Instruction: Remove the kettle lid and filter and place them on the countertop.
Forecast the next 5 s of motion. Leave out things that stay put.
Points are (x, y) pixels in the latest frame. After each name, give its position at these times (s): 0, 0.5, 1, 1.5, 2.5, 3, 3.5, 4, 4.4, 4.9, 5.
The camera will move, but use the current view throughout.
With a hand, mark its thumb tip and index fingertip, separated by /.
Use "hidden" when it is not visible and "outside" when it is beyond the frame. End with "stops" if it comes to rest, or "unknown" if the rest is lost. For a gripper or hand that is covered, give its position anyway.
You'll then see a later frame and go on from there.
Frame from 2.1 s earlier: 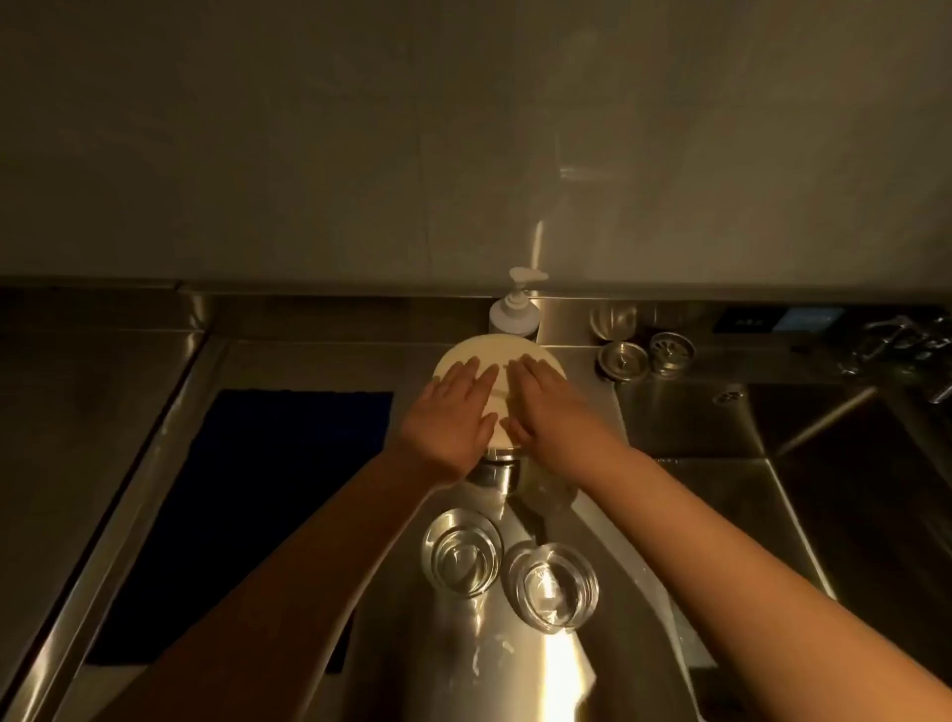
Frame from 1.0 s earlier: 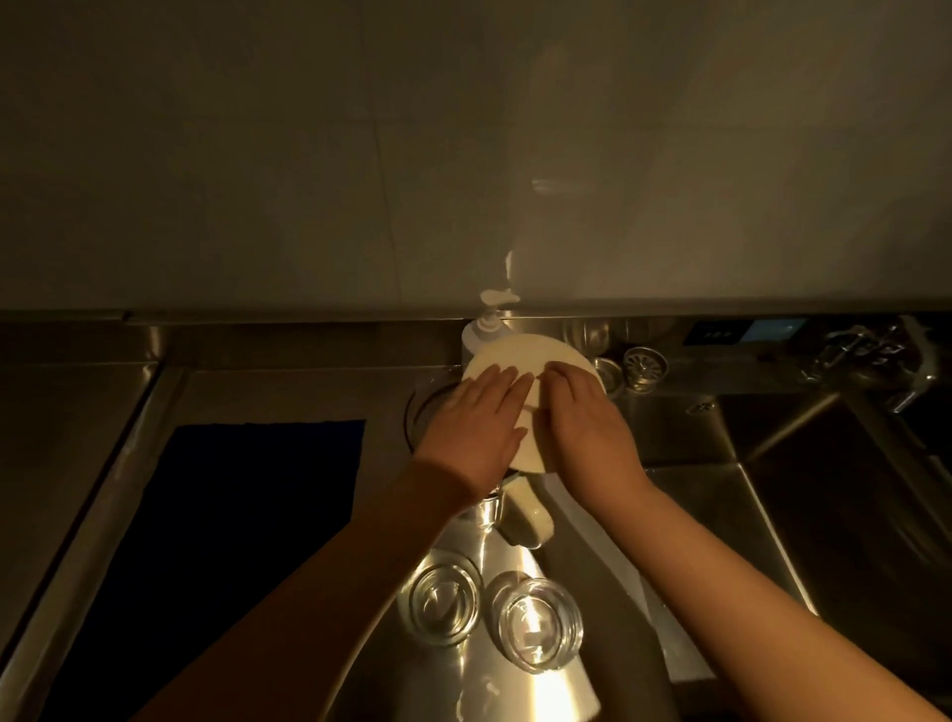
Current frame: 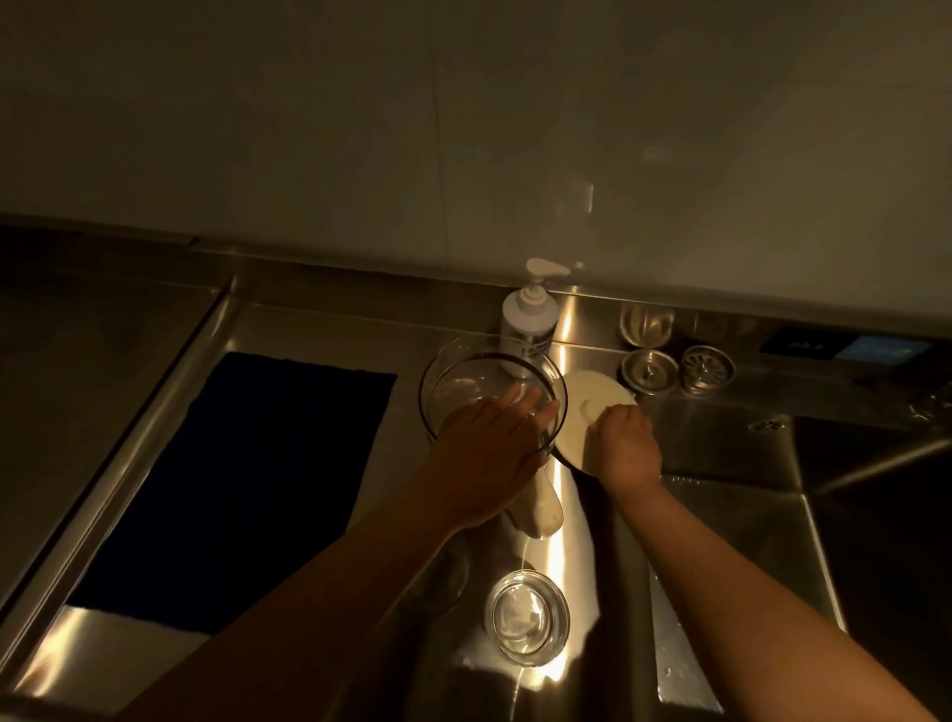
glass kettle with cream handle and base: (492, 424) (492, 424) (492, 424) (492, 424) (409, 422) (394, 433) (361, 428) (340, 428) (279, 415) (237, 401) (233, 399)
left hand: (542, 452)/(546, 409) (542, 456)/(550, 404) (541, 456)/(559, 397) (504, 507)/(561, 464) (444, 467)/(474, 394) (426, 466)/(458, 403) (345, 474)/(365, 399) (316, 463)/(336, 387) (243, 437)/(232, 360) (160, 424)/(125, 343) (150, 427)/(116, 345)
right hand: (603, 428)/(613, 417) (601, 433)/(602, 416) (564, 482)/(567, 451) (522, 526)/(540, 475) (456, 474)/(465, 427) (459, 477)/(452, 439) (387, 470)/(366, 422) (366, 460)/(366, 415) (282, 419)/(259, 369) (183, 426)/(153, 363) (192, 416)/(156, 342)

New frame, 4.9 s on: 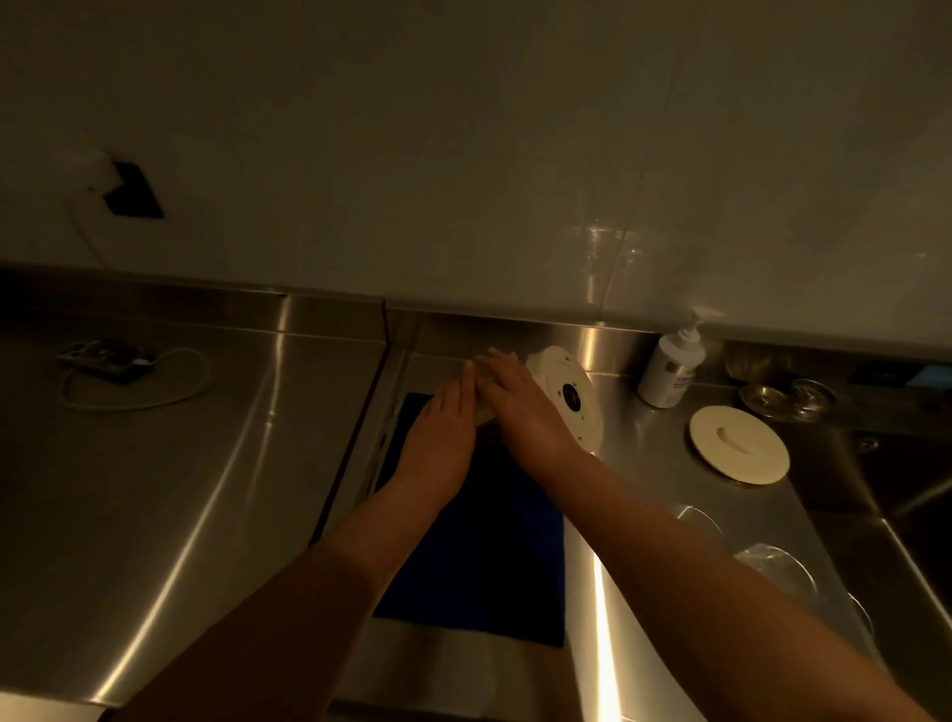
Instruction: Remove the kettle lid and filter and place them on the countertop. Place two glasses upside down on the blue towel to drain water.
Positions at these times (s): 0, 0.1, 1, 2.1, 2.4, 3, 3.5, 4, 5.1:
glass kettle with cream handle and base: (518, 409) (513, 408) (477, 411) (477, 406) (486, 395) stops
clear drinking glass: (684, 540) (684, 540) (684, 540) (684, 540) (684, 540) (684, 540) (684, 540) (684, 540) (667, 522)
clear drinking glass: (773, 582) (773, 582) (773, 582) (773, 582) (773, 582) (773, 582) (773, 582) (773, 582) (731, 553)
left hand: (469, 426)/(464, 358) (460, 429)/(457, 359) (430, 440)/(445, 378) (467, 440)/(463, 379) (474, 428)/(469, 370) (525, 442)/(522, 382) (700, 553)/(713, 482) (723, 574)/(723, 513) (654, 554)/(707, 492)
right hand: (488, 426)/(473, 375) (490, 420)/(479, 358) (485, 450)/(477, 407) (470, 431)/(481, 401) (479, 416)/(491, 392) (523, 444)/(521, 398) (695, 549)/(697, 493) (765, 606)/(763, 545) (731, 587)/(736, 510)

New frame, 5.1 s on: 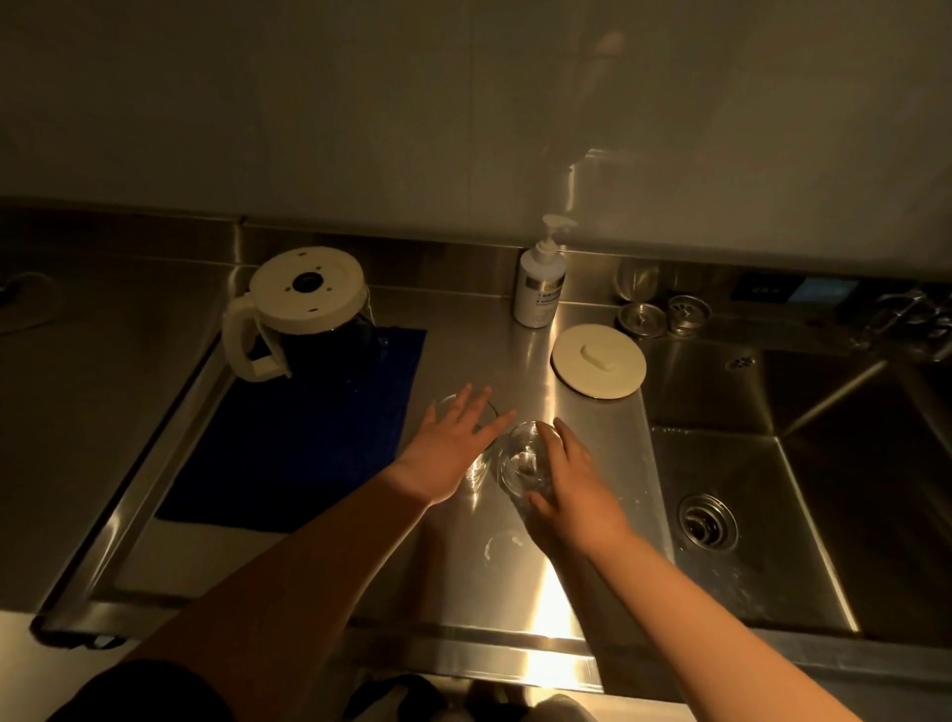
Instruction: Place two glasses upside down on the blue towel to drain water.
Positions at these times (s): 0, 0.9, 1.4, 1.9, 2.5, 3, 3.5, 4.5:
clear drinking glass: (469, 430) (429, 443) (379, 439) (366, 442) (340, 434) (295, 427) (273, 428) (258, 434)
clear drinking glass: (531, 459) (498, 452) (458, 450) (453, 448) (426, 449) (389, 453) (389, 456) (359, 456)
left hand: (458, 461)/(512, 401) (432, 467)/(438, 408) (371, 467)/(376, 405) (359, 472)/(385, 405) (339, 451)/(370, 393) (304, 447)/(310, 384) (282, 446)/(302, 387) (275, 448)/(303, 399)
right hand: (524, 489)/(539, 418) (484, 478)/(484, 413) (451, 481)/(439, 414) (449, 482)/(434, 411) (421, 468)/(407, 405) (366, 470)/(352, 411) (366, 515)/(357, 448) (343, 476)/(333, 411)

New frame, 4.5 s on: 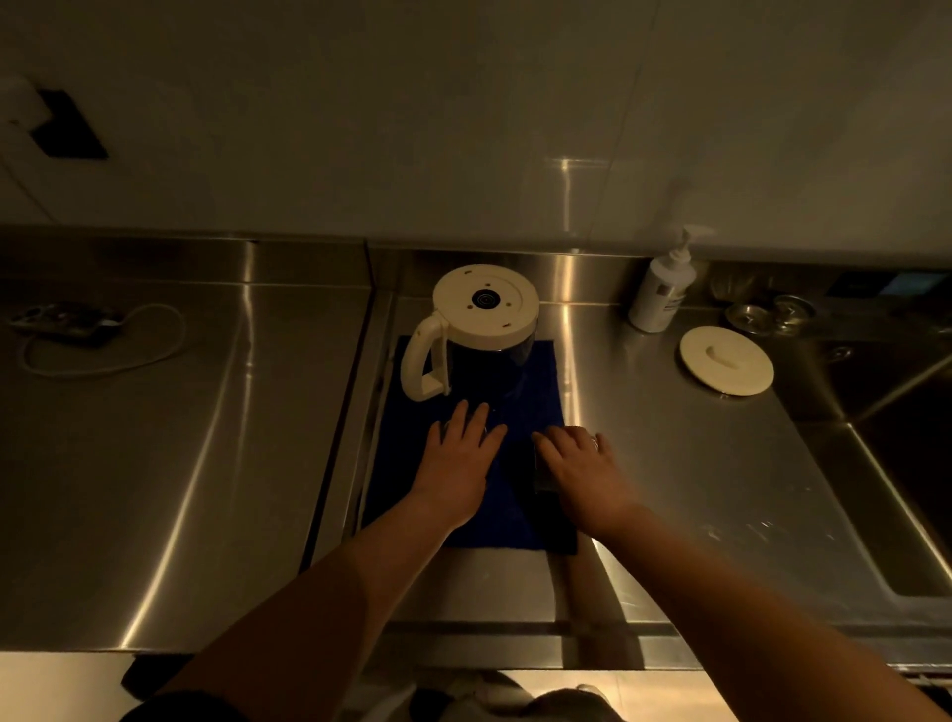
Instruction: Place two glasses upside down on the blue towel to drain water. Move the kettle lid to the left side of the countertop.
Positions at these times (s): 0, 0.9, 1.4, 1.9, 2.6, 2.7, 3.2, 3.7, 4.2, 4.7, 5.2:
round cream kettle lid: (726, 360) (726, 360) (726, 360) (726, 360) (726, 360) (729, 360) (726, 359) (678, 321) (173, 519) outside outside
clear drinking glass: (460, 451) (447, 439) (441, 432) stops
clear drinking glass: (568, 464) (517, 446) stops
left hand: (479, 463)/(500, 413) (453, 448)/(462, 390) (538, 455)/(536, 404) (676, 407)/(672, 360) (721, 356)/(719, 327) (725, 353)/(714, 336) (713, 376)/(712, 351) (658, 329)/(670, 273) (137, 547)/(110, 463) outside outside
right hand: (552, 486)/(533, 422) (520, 509)/(492, 462) (539, 494)/(534, 436) (702, 422)/(716, 372) (726, 370)/(728, 347) (729, 368)/(729, 351) (739, 384)/(739, 345) (697, 330)/(689, 299) (207, 546)/(178, 484) outside outside

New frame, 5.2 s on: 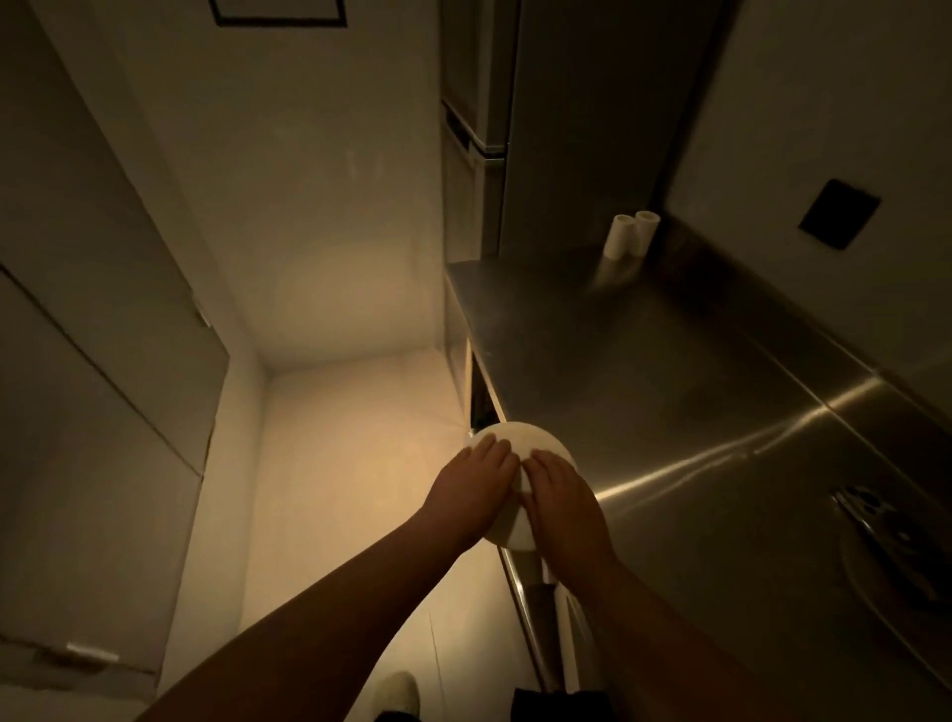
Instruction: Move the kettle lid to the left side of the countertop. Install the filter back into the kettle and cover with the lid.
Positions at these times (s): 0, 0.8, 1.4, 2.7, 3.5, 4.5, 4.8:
round cream kettle lid: (516, 482) (489, 296) (494, 287) hidden hidden hidden hidden
left hand: (508, 497)/(522, 445) (481, 291)/(490, 280) (490, 275)/(501, 266) outside unknown
right hand: (511, 566)/(525, 485) (489, 300)/(495, 280) (495, 300)/(502, 283) outside unknown

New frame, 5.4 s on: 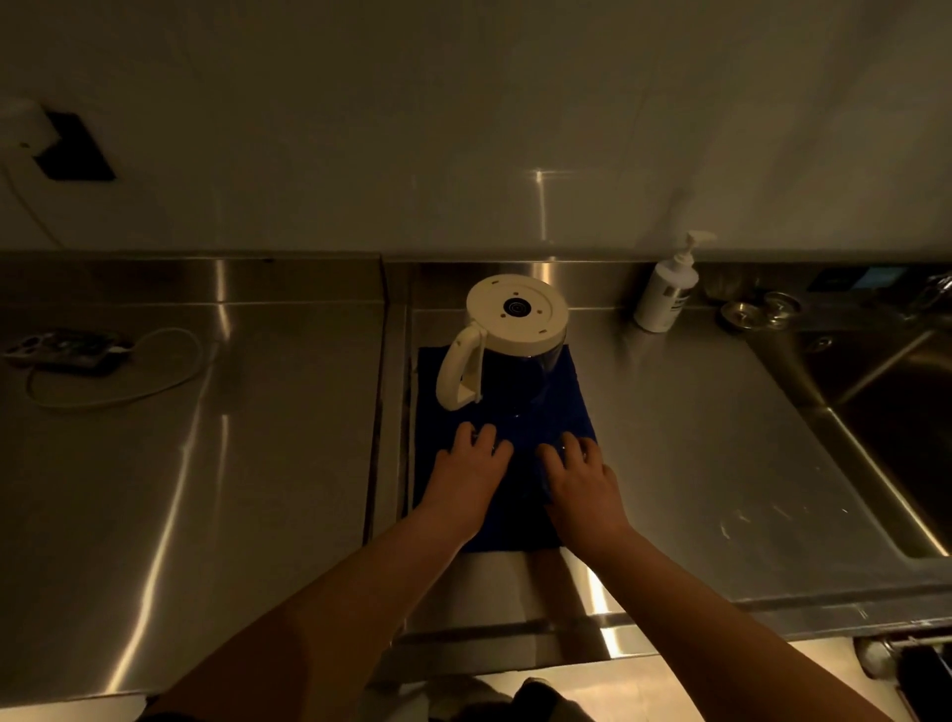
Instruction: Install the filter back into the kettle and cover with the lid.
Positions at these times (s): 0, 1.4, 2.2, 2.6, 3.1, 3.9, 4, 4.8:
glass kettle with cream handle and base: (515, 341) (515, 341) (515, 341) (515, 341) (515, 341) (516, 338) (517, 339) (494, 322)
clear drinking glass: (474, 454) (460, 475) (466, 462) (476, 444) (473, 443) (468, 469) stops
clear drinking glass: (568, 463) (548, 483) (544, 467) (541, 459) (535, 459) stops
left hand: (474, 496)/(497, 441) (460, 506)/(490, 443) (473, 510)/(477, 488) (462, 519)/(472, 499) (505, 476)/(486, 471) (455, 377)/(435, 337) (452, 375)/(432, 336) (484, 343)/(492, 292)
right hand: (547, 533)/(547, 464) (530, 509)/(525, 449) (540, 511)/(534, 478) (535, 503)/(530, 485) (522, 473)/(522, 459) (481, 367)/(445, 322) (492, 382)/(451, 334) (519, 306)/(512, 273)

